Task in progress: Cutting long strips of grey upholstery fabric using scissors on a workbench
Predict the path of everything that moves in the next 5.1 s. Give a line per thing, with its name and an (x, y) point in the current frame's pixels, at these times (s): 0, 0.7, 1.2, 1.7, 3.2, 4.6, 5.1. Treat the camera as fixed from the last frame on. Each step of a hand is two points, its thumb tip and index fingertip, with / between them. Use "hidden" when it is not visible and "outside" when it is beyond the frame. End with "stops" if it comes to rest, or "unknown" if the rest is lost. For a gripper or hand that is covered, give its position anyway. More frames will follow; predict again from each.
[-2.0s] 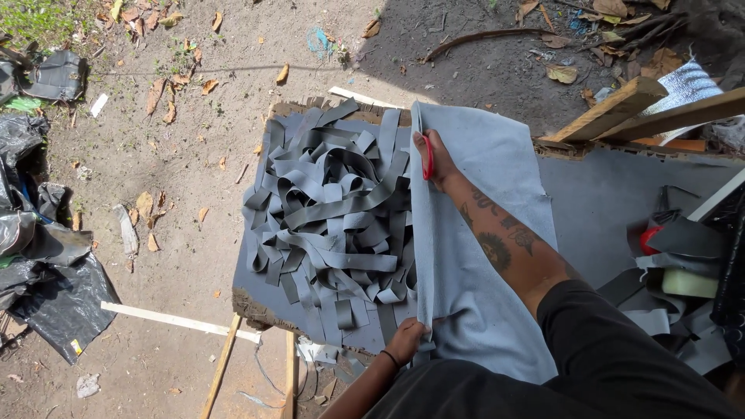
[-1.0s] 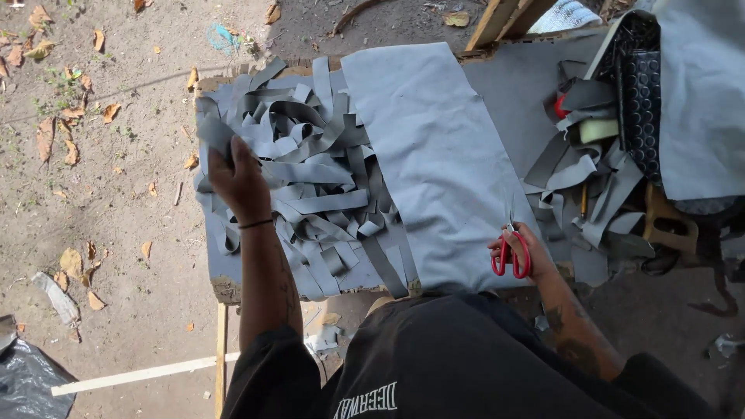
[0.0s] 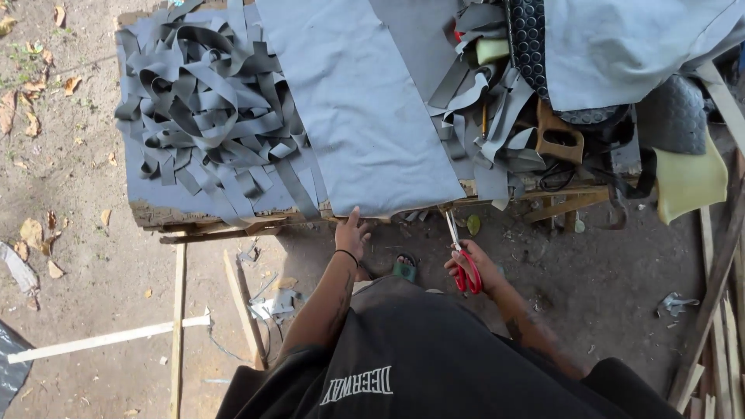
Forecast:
red-handled scissors: (461, 256) (425, 287) (423, 291) (417, 293) (373, 275) (357, 226) (345, 202)
light grey fabric sheet: (359, 99) (371, 122) (374, 124) (374, 141) (371, 144) (365, 137) (361, 132)
left hand: (358, 209)/(349, 218) (348, 224)/(343, 219) (349, 217)/(350, 222) (356, 224)/(347, 226) (360, 260)/(354, 255) (361, 264)/(355, 272) (363, 270)/(355, 279)
right hand: (452, 251)/(453, 246) (413, 285)/(414, 274) (411, 291)/(413, 280) (404, 287)/(403, 282) (361, 263)/(359, 268) (344, 211)/(348, 212) (331, 188)/(335, 195)

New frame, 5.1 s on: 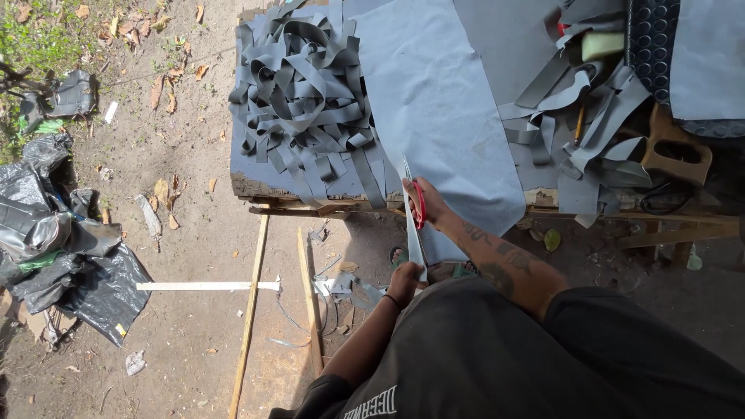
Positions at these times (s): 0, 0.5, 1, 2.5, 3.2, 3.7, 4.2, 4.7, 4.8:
red-handled scissors: (414, 196) (406, 186) (395, 180) (379, 105) (376, 43) (371, 10) (397, 21) (527, 164) (537, 177)
light grey fabric sheet: (440, 128) (430, 116) (417, 97) (417, 91) (417, 66) (424, 72) (410, 73) (427, 80) (428, 81)
long grey fabric strip: (413, 239) (416, 230) (410, 202) (400, 176) (399, 150) (407, 134) (360, 155) (354, 143) (354, 143)
left hand: (422, 265)/(413, 273) (409, 256)/(402, 245) (385, 153)/(382, 160) (383, 171)/(387, 177) (384, 163)/(377, 169) (388, 171)/(382, 181) (338, 112)/(341, 122) (439, 78)/(424, 67) (443, 74)/(426, 57)
right hand: (403, 180)/(406, 188) (393, 170)/(397, 181) (383, 163)/(387, 177) (367, 89)/(371, 102) (363, 21)/(368, 40) outside/(360, 9) (383, 4)/(388, 20) (516, 153)/(513, 160) (529, 165)/(524, 172)

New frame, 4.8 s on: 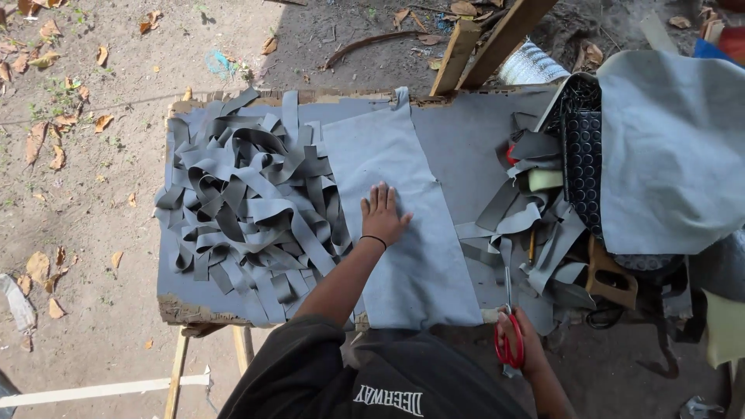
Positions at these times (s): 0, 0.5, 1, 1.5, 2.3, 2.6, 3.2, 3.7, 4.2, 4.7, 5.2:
red-handled scissors: (509, 326) (490, 346) (494, 318) (465, 327) (415, 318) (416, 318) (409, 317) (407, 309) (404, 281) (398, 262) (406, 297)
light grey fabric sheet: (398, 218) (407, 209) (411, 192) (411, 190) (417, 191) (415, 190) (412, 192) (412, 197) (415, 195) (415, 203) (408, 216)
long grey fabric strip: hidden hidden hidden hidden hidden hidden hidden hidden (387, 281) (390, 292) (387, 312)
left hand: (412, 211)/(393, 188) (426, 195)/(417, 174) (429, 243)/(425, 218) (390, 272)/(373, 271) (396, 285)/(390, 280) (396, 282)/(394, 283) (390, 288)/(390, 293) (391, 296)/(391, 306) (399, 311)/(398, 311) (402, 327)/(400, 332) (388, 333)/(378, 338)
right hand: (502, 315)/(495, 315) (483, 330)/(478, 327) (484, 312)/(480, 305) (453, 325)/(450, 317) (405, 310)/(399, 312) (407, 304)/(400, 312) (397, 301)/(399, 318) (398, 294)/(395, 297) (395, 265)/(392, 267) (387, 244)/(386, 250) (395, 279)/(393, 284)

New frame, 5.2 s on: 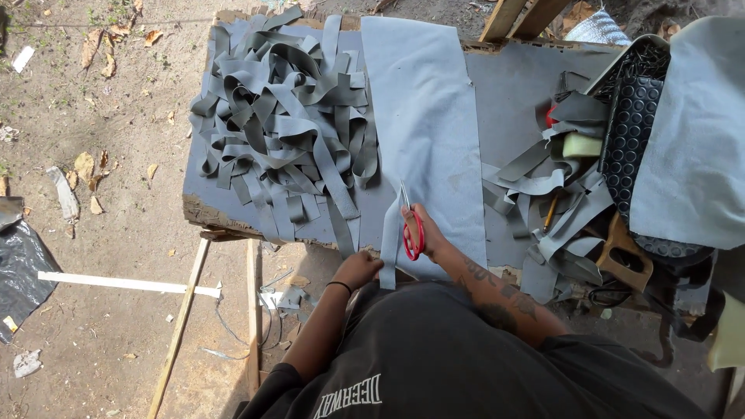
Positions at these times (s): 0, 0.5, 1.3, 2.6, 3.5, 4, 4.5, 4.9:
red-handled scissors: (411, 226) (417, 244) (404, 226) (396, 128) (389, 65) (383, 38) (421, 80) (502, 208)
light grey fabric sheet: (428, 149) (423, 148) (422, 150) (426, 132) (425, 125) (430, 132) (423, 140) (423, 140)
long grey fabric strip: (390, 242) (392, 231) (389, 227) (385, 183) (386, 148) (390, 153) (381, 162) (315, 127)
left hand: (387, 260)/(376, 266) (398, 202)/(398, 201) (386, 224)/(381, 227) (385, 218)/(386, 219) (386, 216)/(390, 220) (398, 235)/(398, 239) (356, 191)/(360, 185) (266, 119)/(243, 123)
right hand: (403, 205)/(401, 212) (410, 222)/(405, 230) (396, 209)/(390, 215) (387, 107)/(383, 125) (377, 43)/(377, 63) (374, 13)/(376, 38) (420, 61)/(411, 78) (507, 191)/(494, 197)

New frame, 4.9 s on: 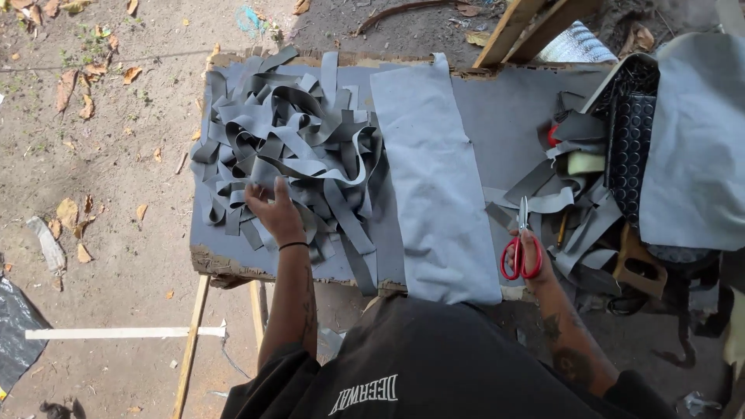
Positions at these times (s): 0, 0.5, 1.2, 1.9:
red-handled scissors: (521, 244) (542, 338) (528, 388) (516, 391)
light grey fabric sheet: (434, 184) (433, 193) (438, 221) (454, 220)
long grey fabric strip: (320, 172) (361, 176) stops
left hand: (281, 182)/(255, 187) (447, 248)/(440, 219) (451, 297)/(439, 275) (425, 308)/(419, 315)
right hand: (525, 228)/(510, 233) (549, 323)/(531, 317) (525, 379)/(513, 369) (511, 383)/(498, 375)

